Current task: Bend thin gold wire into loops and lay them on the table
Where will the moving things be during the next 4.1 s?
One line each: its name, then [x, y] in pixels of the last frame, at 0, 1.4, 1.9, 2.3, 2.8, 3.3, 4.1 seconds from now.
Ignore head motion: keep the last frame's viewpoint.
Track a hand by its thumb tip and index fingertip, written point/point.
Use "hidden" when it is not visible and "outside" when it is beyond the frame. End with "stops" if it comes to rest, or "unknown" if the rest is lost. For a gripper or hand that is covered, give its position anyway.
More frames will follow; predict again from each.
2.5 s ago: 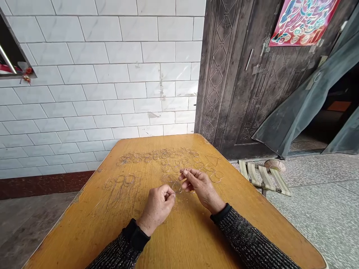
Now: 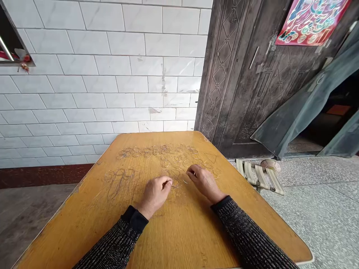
thin gold wire: [181, 181] [174, 179] [173, 181] [171, 177] stops
left hand: [171, 181]/[174, 185] [162, 170]/[164, 173] [160, 169]/[163, 171] [165, 171]/[167, 171] [169, 174]/[172, 174] [163, 175]/[169, 163] [164, 175]/[163, 176]
right hand: [189, 172]/[188, 176] [181, 177]/[182, 177] [182, 176]/[180, 174] [173, 180]/[170, 168] [179, 179]/[175, 177] [179, 182]/[179, 187] [178, 181]/[175, 186]

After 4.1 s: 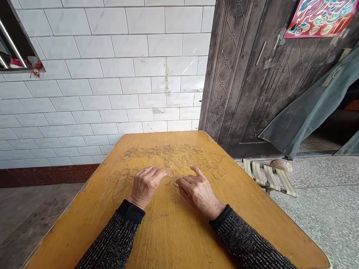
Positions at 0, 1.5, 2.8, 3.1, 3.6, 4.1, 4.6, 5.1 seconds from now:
left hand: [168, 175]/[167, 176] [173, 178]/[172, 177] [171, 176]/[167, 176] [169, 175]/[165, 175] [165, 173]/[160, 172] [161, 166]/[157, 160] [175, 175]/[175, 175] [172, 174]/[171, 177]
right hand: [182, 182]/[179, 187] [182, 177]/[183, 180] [183, 180]/[179, 176] [190, 181]/[180, 173] [192, 179]/[184, 173] [185, 177]/[181, 177] [175, 179]/[173, 187] [175, 193]/[167, 192]

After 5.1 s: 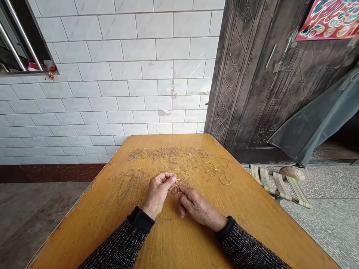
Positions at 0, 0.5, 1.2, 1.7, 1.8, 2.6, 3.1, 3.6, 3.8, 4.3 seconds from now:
thin gold wire: [179, 185] [183, 185] [182, 189] [182, 188] [182, 188] [179, 196] [188, 199] [182, 198] stops
left hand: [177, 177]/[177, 179] [179, 185]/[181, 189] [183, 180]/[185, 187] [184, 183]/[183, 189] [185, 182]/[183, 188] [185, 186]/[181, 189] [186, 186]/[182, 189] [179, 177]/[179, 180] stops
right hand: [180, 197]/[172, 195] [188, 178]/[185, 176] [187, 177]/[186, 182] [186, 178]/[183, 180] [185, 179]/[184, 181] [185, 184]/[183, 188] [184, 183]/[184, 185] [183, 183]/[184, 185] stops

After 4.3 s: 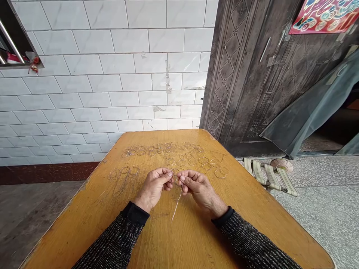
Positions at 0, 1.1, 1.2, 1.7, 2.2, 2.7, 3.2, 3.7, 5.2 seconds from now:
thin gold wire: [180, 194] [179, 192] [181, 191] [184, 187] [190, 183] [192, 183] [193, 185] [193, 185] [124, 185]
left hand: [174, 174]/[172, 177] [172, 172]/[174, 176] [171, 170]/[175, 174] [183, 188]/[181, 193] [188, 192]/[184, 195] [192, 192]/[190, 195] [192, 197]/[184, 207] [190, 197]/[188, 207] [122, 188]/[122, 192]
right hand: [181, 177]/[178, 179] [184, 173]/[180, 178] [183, 172]/[182, 179] [189, 166]/[189, 173] [195, 163]/[195, 171] [199, 161]/[199, 169] [196, 162]/[198, 170] stops

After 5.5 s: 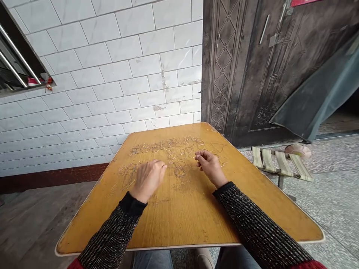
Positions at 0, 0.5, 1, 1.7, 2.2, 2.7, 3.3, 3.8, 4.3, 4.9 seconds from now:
thin gold wire: hidden [181, 172] [181, 171] [190, 161] [191, 161] [193, 160] [181, 174] [180, 175] [179, 176] [174, 174]
left hand: [164, 167]/[162, 171] [171, 170]/[171, 175] [172, 172]/[172, 177] outside unknown
right hand: [196, 156]/[195, 157] [186, 169]/[186, 171] [189, 168]/[190, 171] [193, 159]/[193, 160] [196, 159]/[194, 160] [196, 158]/[194, 156] [183, 168]/[181, 164] [180, 171]/[179, 170] [179, 172]/[179, 173] [181, 169]/[183, 174]

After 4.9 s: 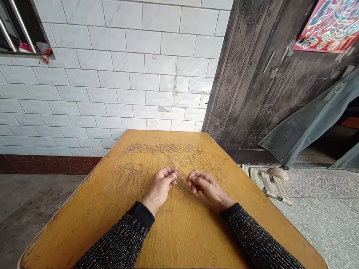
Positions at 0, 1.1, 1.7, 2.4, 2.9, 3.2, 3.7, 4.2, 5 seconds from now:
thin gold wire: [182, 181] [186, 183] [180, 178] [184, 179] [185, 194] [184, 190] [185, 203] [186, 199] [190, 186]
left hand: [179, 173]/[176, 169] [188, 180]/[187, 176] [181, 174]/[178, 169] [185, 177]/[184, 172] [184, 177]/[181, 175] [185, 176]/[182, 174] [190, 185]/[188, 179] [191, 185]/[191, 187] [191, 185]/[190, 189]
right hand: [191, 176]/[191, 182] [187, 196]/[182, 198] [181, 183]/[178, 186] [183, 179]/[183, 187] [183, 182]/[182, 189] [183, 181]/[181, 188] [189, 174]/[190, 180] [192, 174]/[194, 177] [196, 174]/[192, 174]

